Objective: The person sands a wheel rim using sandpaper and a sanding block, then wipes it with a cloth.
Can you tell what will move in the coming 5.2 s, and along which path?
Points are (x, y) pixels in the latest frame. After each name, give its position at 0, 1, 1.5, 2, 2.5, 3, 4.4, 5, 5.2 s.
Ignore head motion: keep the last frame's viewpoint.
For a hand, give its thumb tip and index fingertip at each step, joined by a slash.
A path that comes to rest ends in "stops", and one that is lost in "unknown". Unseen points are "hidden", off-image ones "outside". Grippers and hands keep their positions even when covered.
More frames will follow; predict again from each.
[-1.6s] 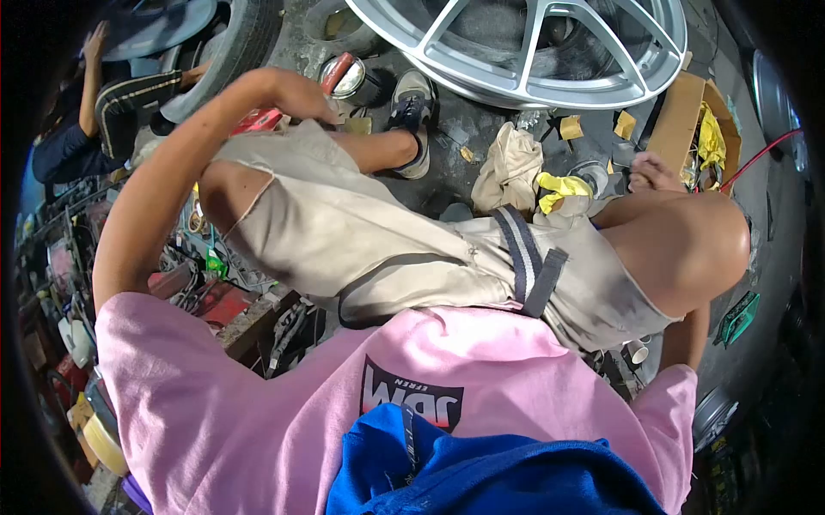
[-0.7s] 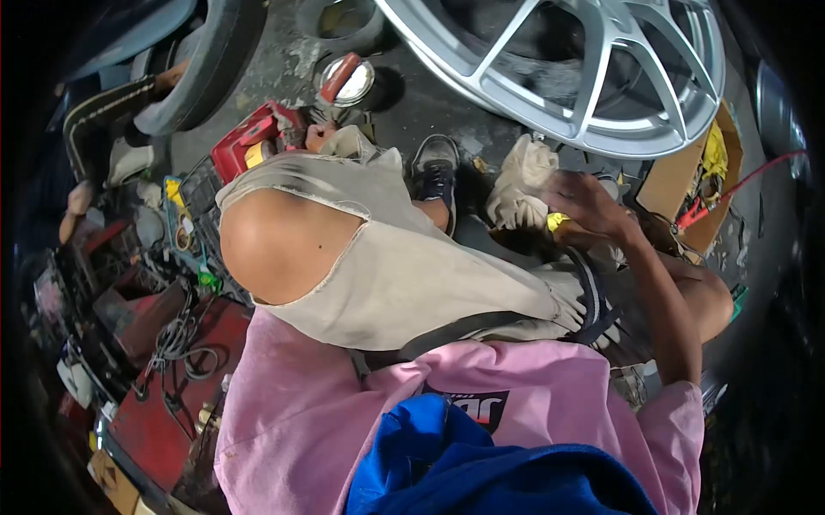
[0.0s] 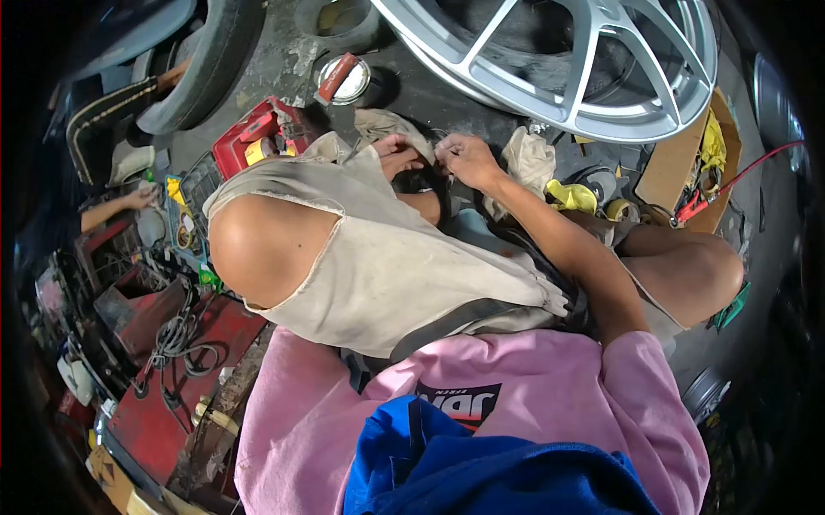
yellow sandpaper piece: (583, 139) (583, 139) (546, 143) (502, 151) (443, 144) (256, 135) (101, 270) hidden hidden
grey-beige wiping cloth: (391, 129) (430, 114) stops
left hand: (417, 145)/(419, 146) (404, 126)/(407, 132) (441, 151)/(441, 156) (497, 146)/(497, 144) (432, 131)/(430, 122) (253, 155)/(252, 148) (124, 252)/(124, 226) unknown
right hand: (438, 152)/(439, 154) (568, 163)/(576, 161) (576, 136)/(581, 131) (512, 143)/(515, 145) (529, 134)/(549, 125) (468, 154)/(473, 148) (296, 82)/(351, 95) (681, 201)/(689, 197) (677, 179)/(679, 167)

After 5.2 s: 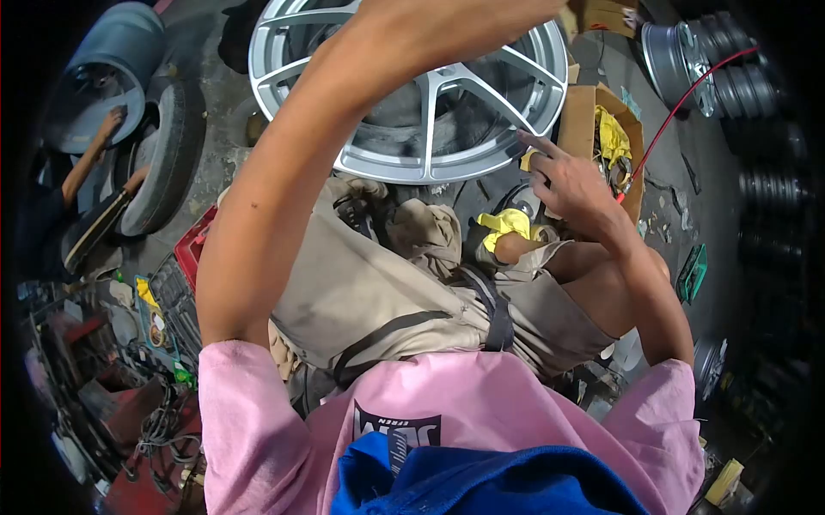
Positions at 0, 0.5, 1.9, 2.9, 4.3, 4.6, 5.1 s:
yellow sandpaper piece: (567, 21) (453, 13) (545, 74) hidden hidden hidden (474, 38)
left hand: outside outside (537, 48)/(532, 56) outside outside outside (459, 17)/(457, 23)
right hand: (538, 182)/(539, 171) (550, 181)/(565, 180) (561, 122)/(551, 105) (547, 149)/(536, 136) (542, 153)/(532, 137) (539, 150)/(528, 137) (569, 116)/(558, 105)

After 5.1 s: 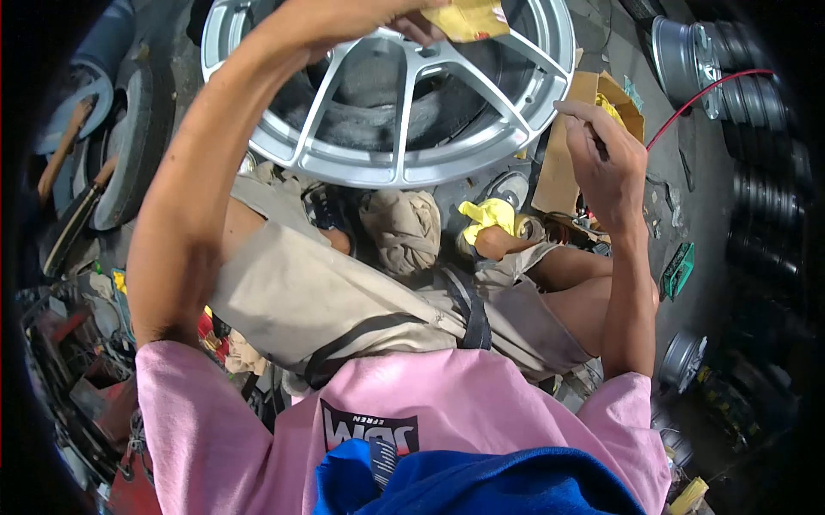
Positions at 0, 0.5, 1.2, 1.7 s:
yellow sandpaper piece: (467, 18) (525, 37) hidden hidden
left hand: outside (508, 14)/(509, 17) outside outside
right hand: (577, 125)/(566, 109) (560, 111)/(547, 83) (563, 137)/(551, 130) (540, 140)/(529, 133)

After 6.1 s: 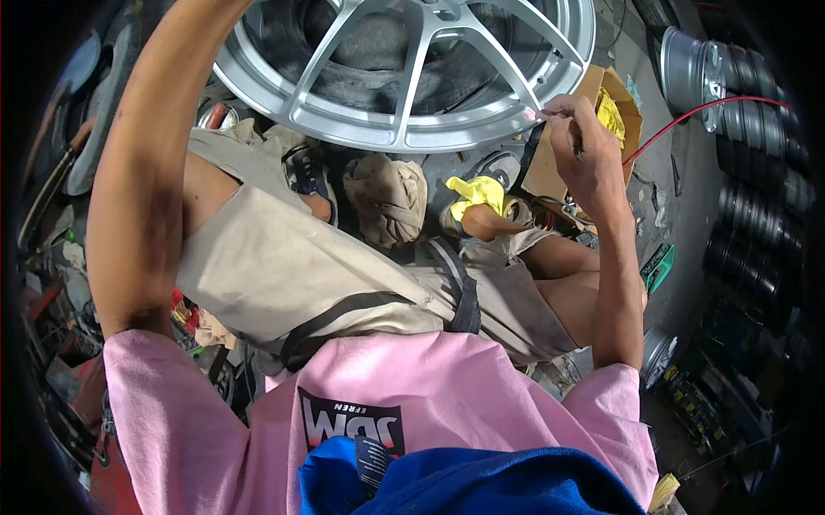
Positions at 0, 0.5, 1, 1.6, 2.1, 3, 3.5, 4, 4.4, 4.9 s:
yellow sandpaper piece: hidden hidden hidden (507, 17) (515, 20) (511, 28) (524, 83) (129, 166) (265, 237) hidden
grey-beige wiping cloth: (271, 139) (271, 139) (271, 139) (271, 139) (271, 139) (271, 139) (271, 139) (271, 139) (271, 139) (369, 166)

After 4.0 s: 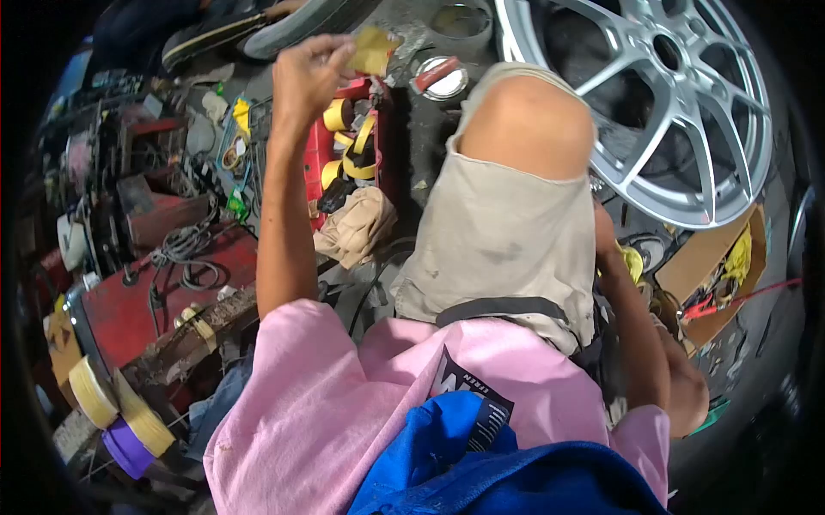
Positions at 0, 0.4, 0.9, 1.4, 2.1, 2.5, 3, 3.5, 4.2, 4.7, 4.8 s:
yellow sandpaper piece: (371, 51) (431, 192) hidden hidden hidden hidden hidden hidden hidden hidden hidden
grey-beige wiping cloth: (486, 117) (486, 117) (561, 189) (530, 152) (510, 140) (511, 145) (503, 142) (518, 155) (515, 133) stops
left hand: (350, 46)/(348, 42) (419, 182)/(420, 177) (470, 137)/(456, 122) (460, 131)/(447, 119) (466, 131)/(455, 120) (464, 128)/(455, 117) (453, 129)/(445, 118) (451, 129)/(445, 119) (414, 107)/(421, 84) (388, 106)/(415, 97) (330, 85)/(360, 53)
right hand: (575, 215)/(571, 194) (576, 217)/(576, 199) (565, 198)/(565, 183) (537, 158)/(524, 152) (532, 166)/(526, 172) (522, 175)/(524, 184) (520, 192)/(526, 191) (550, 206)/(552, 204) (624, 262)/(634, 256) (685, 329)/(676, 338) (682, 336)/(673, 344)

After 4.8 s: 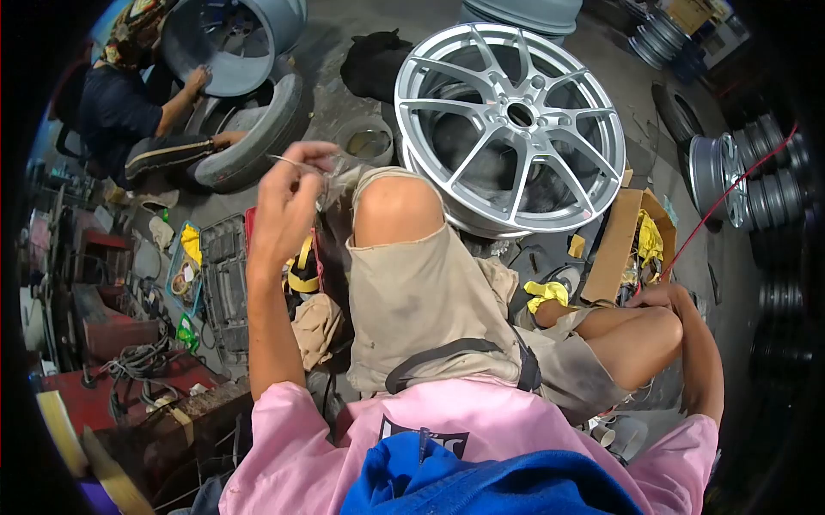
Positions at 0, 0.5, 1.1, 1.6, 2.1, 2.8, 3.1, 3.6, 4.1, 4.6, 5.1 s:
small metal can: (361, 192) (361, 192) (361, 192) (361, 192) (366, 193) (303, 174) stops
red sanding block: (359, 186) (359, 186) (359, 186) (359, 186) (365, 185) (295, 165) stops
grey plastic water bowl: (366, 142) (366, 142) (366, 142) (366, 142) (366, 142) (363, 144) (358, 161) stops
dark wet sandpaper piece: hidden hidden hidden hidden (326, 126) (326, 126) (326, 126) (325, 147) (326, 143) (330, 147) (323, 137)
left hand: (315, 173)/(332, 154) (362, 179)/(355, 185) (409, 198)/(395, 198) (278, 161)/(284, 163) (377, 210)/(356, 172) (316, 176)/(290, 164) (313, 184)/(287, 167) (309, 185)/(293, 170) stops
right hand: (622, 312)/(619, 324) (626, 250)/(621, 252) (669, 248)/(661, 255) (557, 215)/(564, 215) (394, 199)/(395, 191) (363, 168)/(365, 165) (363, 188)/(365, 186) (357, 170)/(360, 168) (360, 170)/(364, 169) (367, 163)/(371, 157) (368, 148)/(364, 160)

